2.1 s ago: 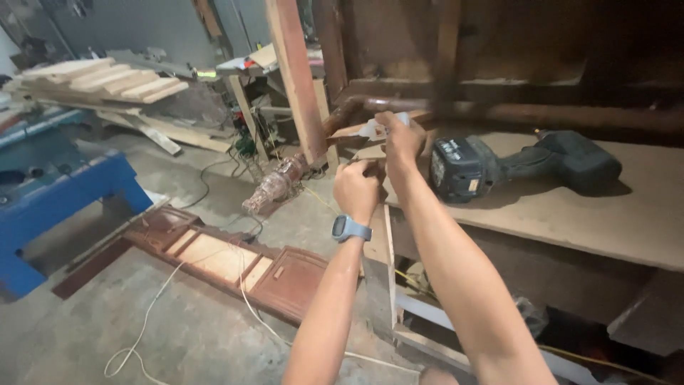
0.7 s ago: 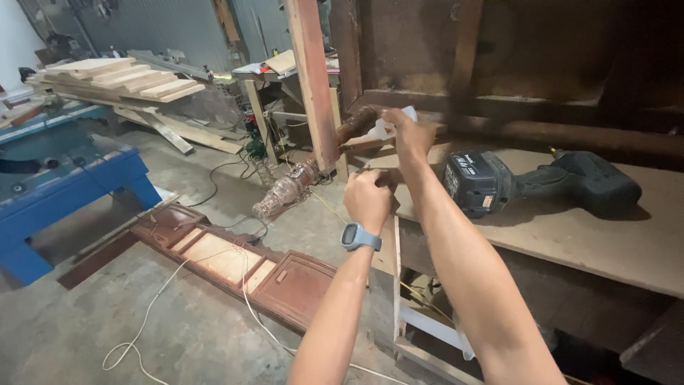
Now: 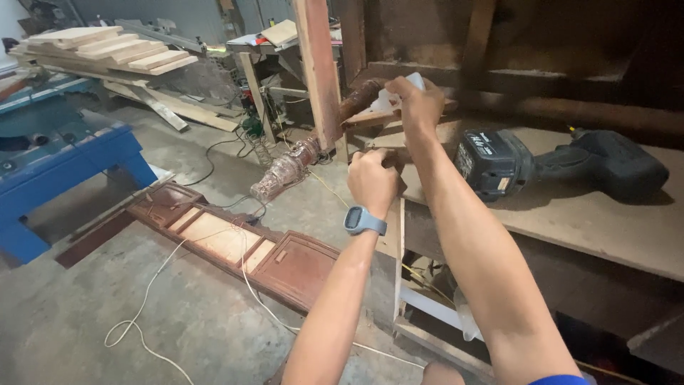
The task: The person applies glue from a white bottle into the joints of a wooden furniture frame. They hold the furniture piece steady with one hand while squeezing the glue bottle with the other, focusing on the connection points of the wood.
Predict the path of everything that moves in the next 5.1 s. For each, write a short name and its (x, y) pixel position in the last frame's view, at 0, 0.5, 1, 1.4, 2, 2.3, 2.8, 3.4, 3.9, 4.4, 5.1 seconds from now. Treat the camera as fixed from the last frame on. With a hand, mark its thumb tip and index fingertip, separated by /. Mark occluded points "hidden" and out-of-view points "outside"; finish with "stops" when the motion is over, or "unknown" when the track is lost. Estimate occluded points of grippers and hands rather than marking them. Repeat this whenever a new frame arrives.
white glue bottle with thin nozzle: (399, 93) (398, 94) (399, 94) (397, 96) (423, 94) (431, 93) (432, 95) (433, 96) (429, 94) stops
left hand: (388, 165)/(394, 153) (388, 167)/(393, 155) (388, 168)/(394, 158) (387, 167)/(396, 160) (354, 120)/(356, 124) (348, 120)/(338, 127) (346, 139)/(338, 145) (348, 130)/(334, 138) (343, 141)/(333, 149) (328, 136)/(340, 146) (324, 142)/(338, 153)
right hand: (387, 87)/(395, 86) (387, 89)/(397, 88) (388, 88)/(398, 86) (389, 90)/(399, 90) (419, 82)/(425, 94) (430, 84)/(434, 94) (436, 82)/(436, 92) (436, 83)/(433, 91) (433, 81)/(429, 92) (430, 83)/(427, 92) (429, 84)/(423, 93)

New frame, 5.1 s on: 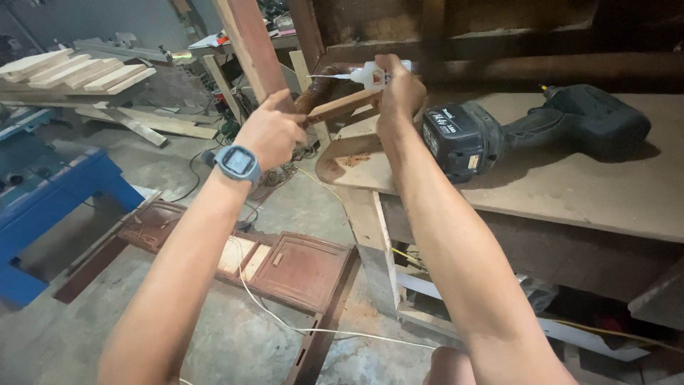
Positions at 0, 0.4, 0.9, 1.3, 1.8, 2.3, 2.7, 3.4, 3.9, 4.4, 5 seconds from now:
white glue bottle with thin nozzle: (381, 73) (374, 83) (380, 82) (381, 82) (376, 90) (359, 103) (355, 101) (352, 98) (352, 97) (353, 90) (351, 88)
left hand: (287, 138)/(304, 147) (278, 119)/(297, 123) (288, 139)/(311, 148) (277, 124)/(285, 49) (289, 135)/(263, 66) (281, 142)/(279, 70) (282, 143)/(277, 71) (280, 142)/(275, 70) stops
right hand: (380, 59)/(377, 70) (373, 69)/(377, 78) (383, 69)/(389, 80) (385, 67)/(387, 75) (380, 73)/(381, 77) (355, 90)/(362, 93) (348, 88)/(355, 96) (343, 85)/(347, 90) (345, 86)/(353, 93) (343, 81)/(347, 86) (343, 78)/(343, 81)

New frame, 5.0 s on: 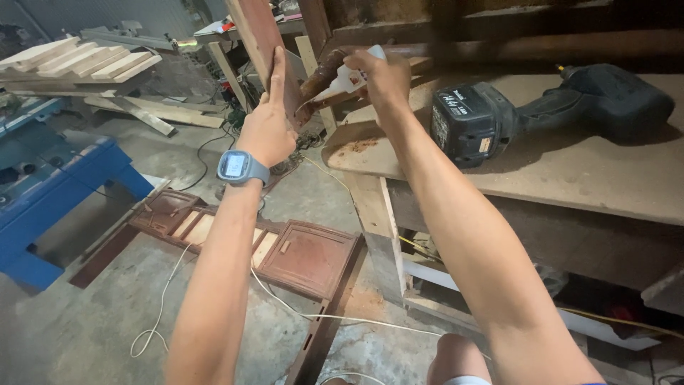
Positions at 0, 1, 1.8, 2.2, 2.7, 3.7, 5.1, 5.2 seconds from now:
white glue bottle with thin nozzle: (359, 71) (360, 73) (359, 74) (372, 69) (363, 68) (372, 59) stops
left hand: (283, 129)/(276, 52) (284, 127)/(276, 52) (283, 127)/(276, 51) (285, 128)/(276, 51) (295, 127)/(260, 56) (283, 101)/(273, 114) (284, 97)/(264, 123) (284, 95)/(264, 122)
right hand: (350, 59)/(350, 63) (348, 63)/(353, 69) (348, 64)/(354, 73) (366, 55)/(372, 64) (357, 54)/(361, 57) (374, 46)/(382, 51) (376, 44)/(377, 53) (376, 44)/(376, 53)

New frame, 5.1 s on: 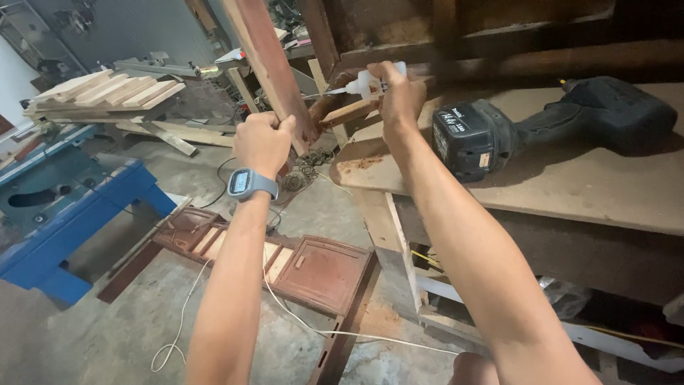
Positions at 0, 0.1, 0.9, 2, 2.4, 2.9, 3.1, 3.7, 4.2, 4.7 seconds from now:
white glue bottle with thin nozzle: (376, 80) (375, 80) (382, 77) (361, 85) (356, 84) (355, 81) (355, 81) (352, 78) stops
left hand: (292, 119)/(273, 143) (291, 117)/(273, 143) (300, 133)/(277, 139) (299, 151)/(287, 149) (296, 146)/(283, 161) (296, 146)/(278, 154) (296, 146)/(275, 155) (296, 145)/(279, 148) stops
right hand: (374, 67)/(376, 76) (374, 68)/(374, 76) (381, 65)/(381, 72) (344, 75)/(356, 71) (345, 75)/(351, 80) (343, 71)/(351, 76) (343, 72)/(352, 76) (335, 73)/(352, 76) stops

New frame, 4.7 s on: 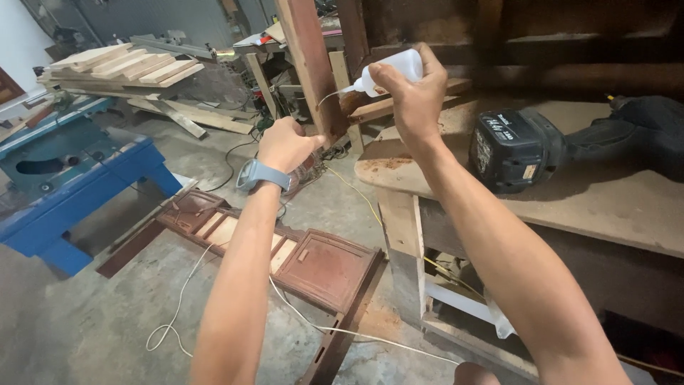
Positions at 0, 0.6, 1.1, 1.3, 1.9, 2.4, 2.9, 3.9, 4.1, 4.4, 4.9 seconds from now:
white glue bottle with thin nozzle: (390, 73) (390, 72) (389, 75) (390, 76) (395, 76) (390, 75) (389, 76) (407, 82) (432, 83) (419, 100) (426, 98)
left hand: (321, 140)/(300, 141) (321, 139)/(302, 137) (320, 140)/(302, 141) (319, 140)/(301, 140) (323, 140)/(304, 142) (321, 142)/(304, 141) (322, 141)/(304, 138) (322, 139)/(305, 142) (322, 141)/(303, 145) (323, 138)/(287, 116) (377, 160)/(378, 151)
right hand: (373, 65)/(393, 70) (371, 63)/(398, 72) (369, 68)/(393, 73) (371, 69)/(394, 75) (379, 68)/(398, 73) (374, 71)/(393, 73) (372, 70)/(395, 70) (390, 71)/(411, 82) (412, 74)/(435, 86) (408, 109)/(433, 98) (412, 105)/(441, 86)

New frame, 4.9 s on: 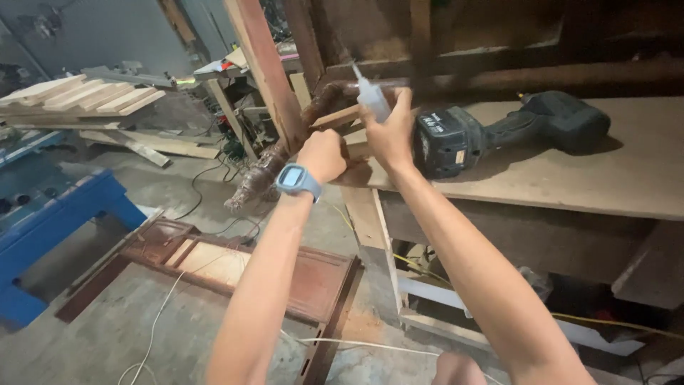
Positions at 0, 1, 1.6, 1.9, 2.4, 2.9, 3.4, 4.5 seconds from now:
left hand: (340, 161)/(340, 153) (285, 130)/(280, 129) (284, 127)/(264, 112) (279, 108)/(268, 114) (286, 116)/(272, 115) (287, 114)/(273, 115) (324, 153)/(325, 150) (286, 131)/(288, 137)
right hand: (363, 108)/(385, 91) (370, 104)/(389, 88) (371, 104)/(389, 91) (372, 106)/(390, 92) (374, 105)/(390, 94) (374, 105)/(391, 94) (374, 105)/(391, 94) (375, 98)/(391, 94)

